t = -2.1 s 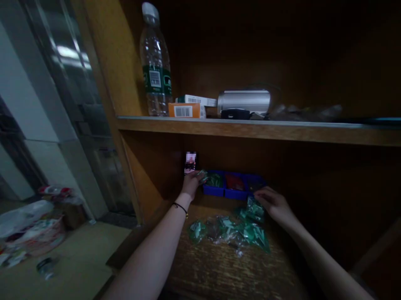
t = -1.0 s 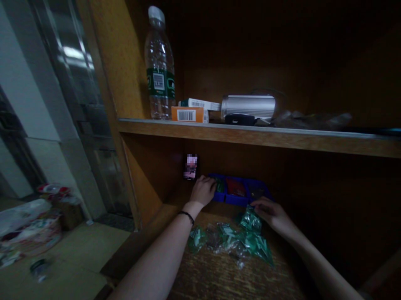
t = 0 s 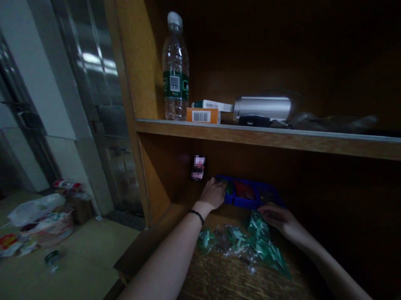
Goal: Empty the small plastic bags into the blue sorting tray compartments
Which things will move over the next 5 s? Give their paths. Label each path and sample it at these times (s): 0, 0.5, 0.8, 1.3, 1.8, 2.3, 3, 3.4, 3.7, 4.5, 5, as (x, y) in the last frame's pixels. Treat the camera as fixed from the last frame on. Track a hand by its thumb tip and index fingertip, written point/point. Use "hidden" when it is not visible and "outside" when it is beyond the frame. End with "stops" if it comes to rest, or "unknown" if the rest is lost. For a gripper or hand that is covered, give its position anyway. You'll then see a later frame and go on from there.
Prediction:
small bag of green pieces: (258, 223) (255, 221) (255, 218) (249, 209) (214, 177) (225, 185) (227, 186) stops
small bag of green pieces: (256, 224) (256, 224) (256, 224) (256, 224) (256, 224) (256, 224) (256, 224) (256, 224) (256, 224) (255, 219) (252, 211)
left hand: (225, 190)/(227, 189) (223, 189)/(225, 187) (222, 185)/(224, 182) (250, 210)/(255, 203) (213, 175)/(210, 175) (221, 182)/(223, 181) (224, 188)/(227, 185) (227, 191)/(228, 191) (224, 187)/(227, 181) (254, 221)/(254, 207) (248, 213)/(249, 208)
right hand: (262, 216)/(258, 215) (261, 213)/(257, 215) (263, 210)/(260, 216) (259, 212)/(251, 206) (266, 207)/(260, 207) (267, 209)/(261, 210) (262, 217)/(258, 220) (265, 217)/(261, 220) (263, 218)/(260, 220) (260, 215)/(262, 221) (263, 212)/(258, 206)

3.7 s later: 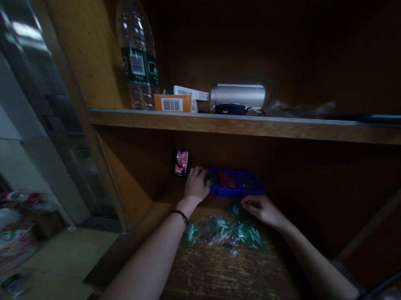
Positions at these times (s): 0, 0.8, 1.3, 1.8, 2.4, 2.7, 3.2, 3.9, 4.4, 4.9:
small bag of green pieces: (237, 210) (236, 207) (233, 200) (197, 173) (206, 178) (207, 179) (207, 179) (207, 179) hidden hidden
small bag of green pieces: (244, 232) (244, 232) (244, 232) (244, 232) (244, 232) (244, 232) (244, 232) (236, 211) (190, 170) (200, 177)
left hand: (207, 180)/(210, 174) (236, 209)/(236, 196) (230, 202)/(231, 197) (195, 174)/(194, 173) (204, 175)/(205, 178) (204, 179)/(207, 182) (245, 233)/(246, 216) (234, 209)/(240, 200) (192, 170)/(192, 167) (197, 176)/(200, 175)
right hand: (244, 205)/(242, 207) (242, 203)/(244, 207) (243, 199)/(240, 194) (244, 198)/(240, 198) (244, 200)/(240, 200) stops

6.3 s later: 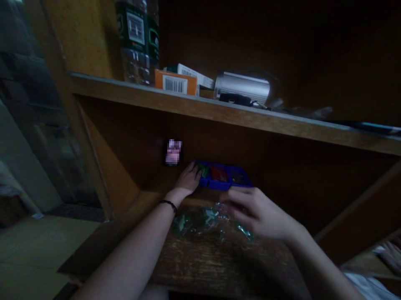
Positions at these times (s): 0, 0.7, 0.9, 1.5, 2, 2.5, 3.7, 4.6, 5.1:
small bag of green pieces: (244, 231) (231, 185) (218, 180) (189, 156) (190, 160) (196, 167) (200, 169) stops
left hand: (201, 172)/(200, 167) (203, 167)/(202, 167) (221, 187)/(221, 181) (186, 160)/(190, 163) (187, 163)/(189, 161) (191, 160)/(193, 158) (195, 165)/(196, 161) (187, 160)/(184, 160) (214, 192)/(211, 192)
right hand: (233, 224)/(232, 224) (234, 185)/(229, 182) (220, 184)/(217, 180) (235, 183)/(231, 185) (234, 185)/(230, 186) (236, 185)/(232, 186) (234, 186)/(230, 187) (211, 217)/(212, 211) (208, 222)/(209, 211)

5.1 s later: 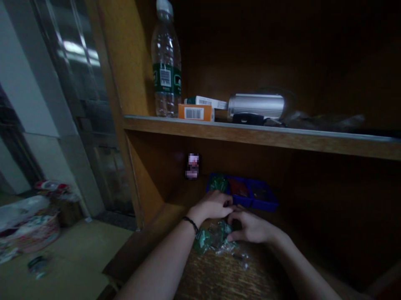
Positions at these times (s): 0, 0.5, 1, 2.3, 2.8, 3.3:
small bag of green pieces: (226, 232) (237, 209) hidden (217, 182) stops
right hand: (229, 240)/(229, 227) (240, 208)/(240, 202) (244, 208)/(239, 199) (247, 207)/(244, 209) (254, 207)/(251, 209) (255, 206)/(252, 209)

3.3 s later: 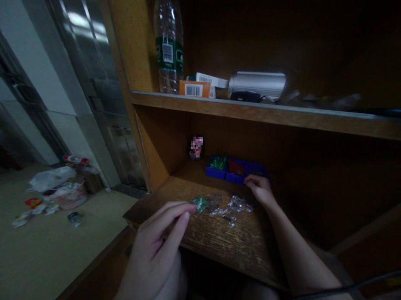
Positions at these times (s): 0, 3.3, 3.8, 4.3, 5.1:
right hand: (247, 182)/(244, 185) (245, 182)/(241, 183) (241, 185)/(239, 187) (246, 182)/(244, 185) (235, 201)/(234, 199)

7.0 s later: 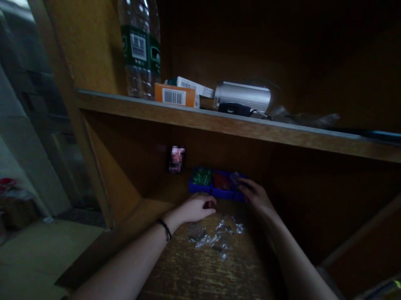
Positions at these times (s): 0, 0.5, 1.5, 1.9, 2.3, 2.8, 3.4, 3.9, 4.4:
clear bag of small metal parts: (238, 227) (238, 227) (238, 227) (227, 218) (220, 205) (217, 193) (227, 186) (222, 195) (241, 180)
clear bag of small metal parts: (222, 226) (222, 226) (218, 218) (213, 211) (209, 211) (210, 209) (216, 212) (218, 212) (241, 182)
left hand: (216, 211)/(217, 206) (220, 218)/(229, 215) (220, 224)/(229, 212) (216, 218)/(222, 208) (211, 209)/(215, 204) (209, 202)/(212, 194) (214, 203)/(215, 200) (216, 207)/(210, 207) (215, 202)/(207, 211)
right hand: (241, 186)/(237, 182) (232, 206)/(229, 208) (227, 209)/(225, 211) (229, 214)/(235, 215) (223, 199)/(225, 206) (230, 196)/(229, 199) (230, 193)/(227, 192) (224, 200)/(223, 206) (250, 184)/(245, 182)

